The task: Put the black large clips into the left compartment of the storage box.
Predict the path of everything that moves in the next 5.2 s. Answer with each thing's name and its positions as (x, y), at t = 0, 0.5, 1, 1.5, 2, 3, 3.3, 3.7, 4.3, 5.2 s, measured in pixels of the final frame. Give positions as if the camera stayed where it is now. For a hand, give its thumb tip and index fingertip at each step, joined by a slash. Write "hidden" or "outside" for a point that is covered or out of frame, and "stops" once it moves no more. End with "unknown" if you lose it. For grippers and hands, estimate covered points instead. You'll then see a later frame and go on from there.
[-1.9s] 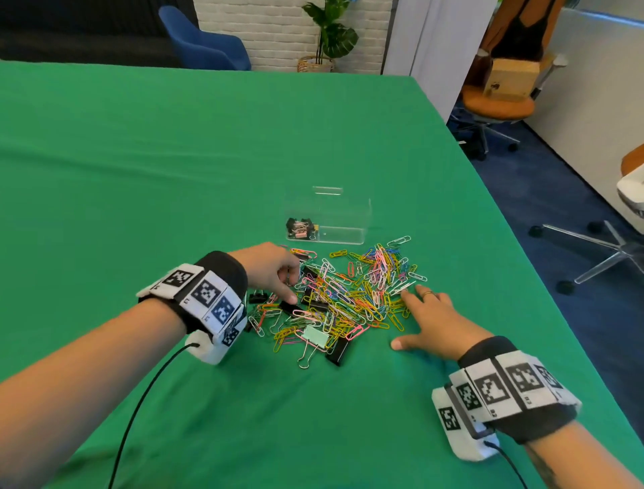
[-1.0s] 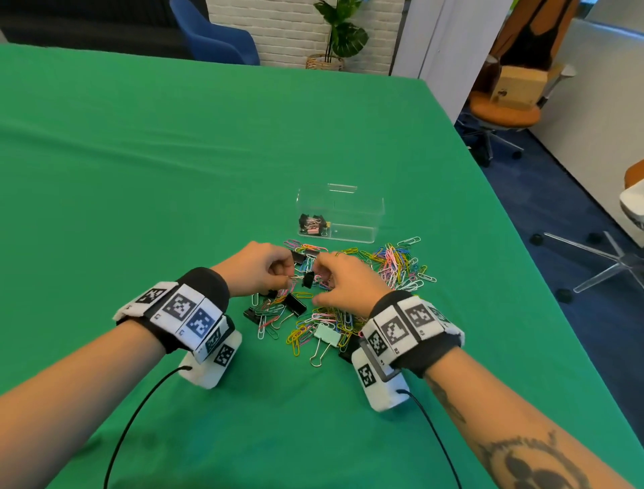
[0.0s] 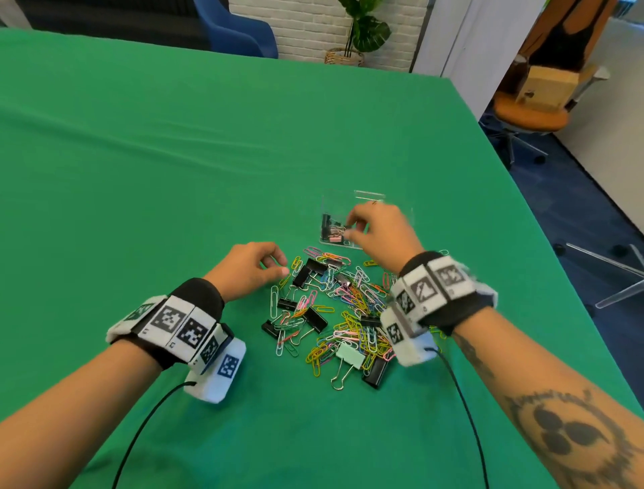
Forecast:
small black binder clip: hidden (344, 255) (344, 261) (354, 250) (365, 266) (352, 290) (351, 288) (356, 217) (342, 231) hidden
small black binder clip: (370, 322) (370, 322) (370, 322) (370, 322) (370, 322) (370, 322) (370, 322) (370, 322) (370, 322) (347, 245)
left hand: (288, 269)/(285, 265) (304, 275)/(294, 275) (317, 228)/(309, 209) (335, 237)/(333, 201) (334, 242)/(334, 207) (335, 244)/(334, 210) (335, 244)/(333, 210) (334, 246)/(328, 201) (322, 245)/(309, 214) (363, 208)/(356, 216)
right hand: (344, 231)/(346, 221) (344, 261)/(344, 252) (342, 270)/(341, 260) (361, 250)/(349, 243) (364, 275)/(356, 266) (370, 310)/(375, 298) (356, 288)/(336, 275) (350, 223)/(349, 209) (390, 293)/(381, 283) (356, 222)/(359, 219)

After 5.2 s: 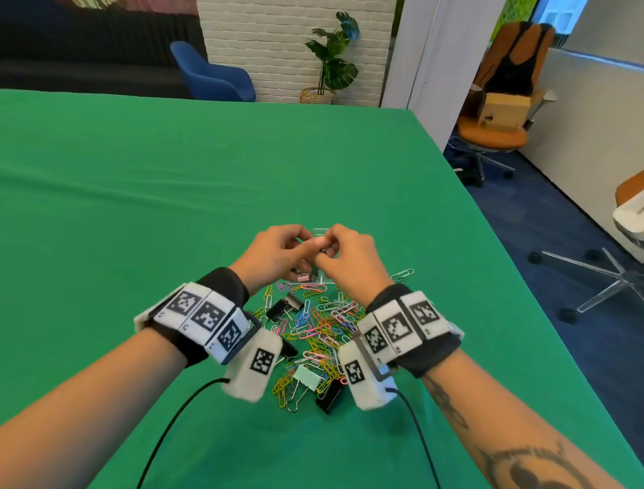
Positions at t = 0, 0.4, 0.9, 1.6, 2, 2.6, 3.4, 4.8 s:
large black binder clip: (329, 397) (329, 397) (329, 397) (329, 397) (338, 382) (350, 384) stops
small black binder clip: (312, 272) (304, 247) (309, 256) hidden hidden hidden hidden hidden
small black binder clip: (242, 363) (242, 363) (242, 363) (242, 363) (242, 363) (241, 364) (242, 293) hidden
left hand: (322, 237)/(317, 246) (305, 235)/(303, 238) (286, 230)/(285, 219) (309, 274)/(299, 235) (288, 293)/(282, 255) (230, 386)/(231, 359) (252, 309)/(244, 290) (290, 265)/(297, 233)
right hand: (316, 251)/(320, 248) (345, 251)/(351, 232) (351, 288)/(347, 280) (324, 352)/(329, 339) (333, 393)/(335, 365) (315, 388)/(327, 341) (308, 318)/(315, 310) (241, 332)/(265, 314)

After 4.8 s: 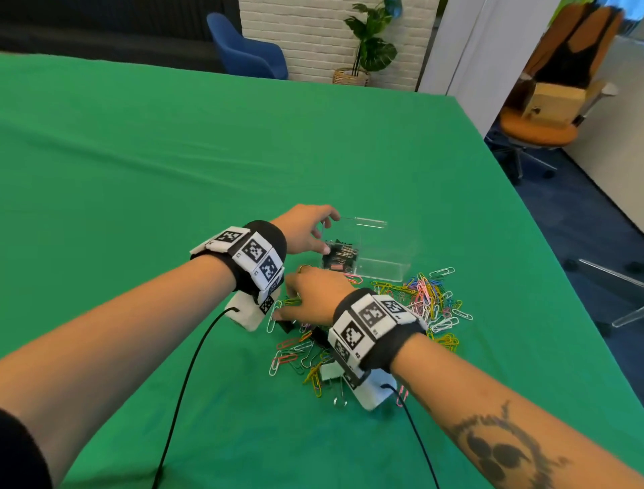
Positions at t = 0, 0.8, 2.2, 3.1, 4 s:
black binder clip: hidden hidden (329, 295) (339, 224) (330, 243)
left hand: (328, 252)/(336, 220) (327, 251)/(338, 220) (323, 260)/(327, 207) (318, 348)/(321, 328) (321, 334)/(331, 324)
right hand: (276, 316)/(300, 300) (306, 305)/(304, 297) (348, 296)/(319, 285) (344, 232)/(344, 219) (355, 247)/(341, 234)

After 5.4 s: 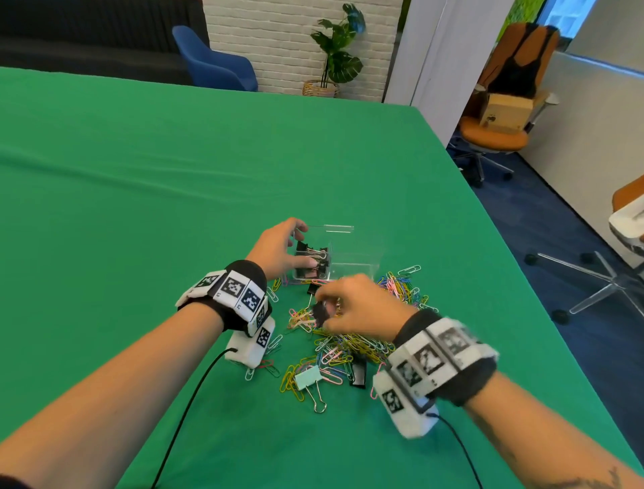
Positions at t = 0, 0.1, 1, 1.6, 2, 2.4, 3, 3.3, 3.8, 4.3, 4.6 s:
mint green binder clip: (308, 378) (308, 378) (308, 378) (308, 378) (308, 378) (308, 378) (308, 378) (304, 382) (337, 282) (321, 241) (322, 249)
black binder clip: (321, 314) (336, 271) (321, 254) (321, 254) hidden hidden hidden hidden hidden hidden hidden
black binder clip: (314, 289) (314, 289) (315, 294) (313, 311) (303, 235) (299, 251) (299, 251) hidden hidden hidden hidden
left hand: (317, 263)/(307, 229) (317, 266)/(306, 234) (316, 270)/(305, 238) (314, 270)/(305, 235) (282, 279)/(285, 220) (271, 265)/(282, 230) (302, 276)/(301, 241) (304, 279)/(303, 226) (287, 274)/(284, 231) (311, 267)/(306, 253) (309, 270)/(308, 247)
right hand: (327, 323)/(321, 313) (340, 275)/(331, 261) (320, 299)/(318, 289) (308, 322)/(314, 299) (306, 244)/(296, 230) (312, 247)/(299, 236) (357, 322)/(350, 309) (315, 402)/(293, 368) (335, 290)/(327, 272) (320, 247)/(328, 230) (324, 246)/(323, 238)

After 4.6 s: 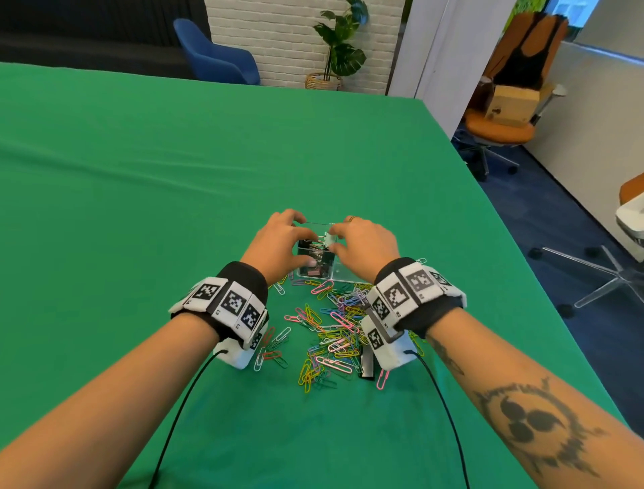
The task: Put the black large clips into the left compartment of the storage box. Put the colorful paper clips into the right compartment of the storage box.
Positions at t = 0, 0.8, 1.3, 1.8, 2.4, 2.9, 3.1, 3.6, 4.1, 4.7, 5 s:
large black binder clip: (366, 363) (372, 358) (376, 329) (363, 310) (312, 237) (307, 240) (308, 240) (304, 224) stops
pile of colorful paper clips: (338, 325) (338, 325) (338, 325) (338, 325) (338, 325) (338, 325) (338, 325) (338, 325) (365, 319) (388, 339) (412, 357)
left hand: (315, 263)/(314, 240) (318, 265)/(320, 224) (315, 265)/(322, 231) (370, 296)/(368, 294) (306, 222)/(309, 223) (320, 259)/(316, 227) (322, 262)/(321, 225) (317, 246)/(317, 209) (305, 303)/(284, 267) (364, 397)/(376, 339) (374, 405)/(386, 331)
right hand: (330, 239)/(329, 231) (367, 371)/(368, 344) (384, 335)/(375, 325) (375, 300)/(374, 278) (324, 244)/(326, 230) (337, 242)/(333, 222) (372, 243)/(373, 223) (401, 279)/(407, 258) (376, 322)/(373, 290) (398, 364)/(386, 300) (428, 340)/(433, 292)

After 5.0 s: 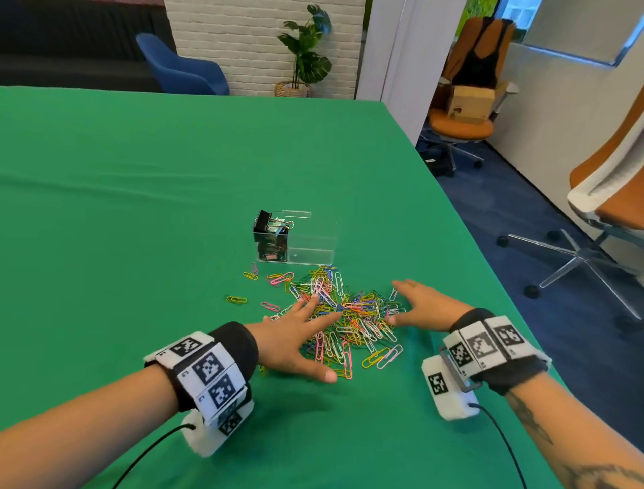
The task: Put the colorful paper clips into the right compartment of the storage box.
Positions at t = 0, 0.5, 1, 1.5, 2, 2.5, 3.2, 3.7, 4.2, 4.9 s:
large black binder clip: (262, 221) (269, 222) (269, 225) (268, 220) (271, 222) (275, 222) (273, 231) stops
pile of colorful paper clips: (342, 323) (312, 325) (305, 314) stops
small bunch of colorful paper clips: hidden hidden hidden hidden hidden hidden (339, 311) (343, 249) (319, 233) (313, 254)
left hand: (331, 381)/(343, 314) (286, 269)/(262, 213) (278, 245)/(276, 206) (276, 214)/(272, 212) (286, 226)/(271, 217) (293, 226)/(280, 206) (278, 254)/(278, 223) stops
right hand: (383, 320)/(388, 277) (308, 355)/(322, 287) (310, 349)/(324, 289) (310, 350)/(325, 289) (313, 346)/(326, 291) (310, 335)/(325, 284) (332, 325)/(332, 300) (340, 254)/(339, 248) (323, 234)/(314, 217) (317, 226)/(319, 203)

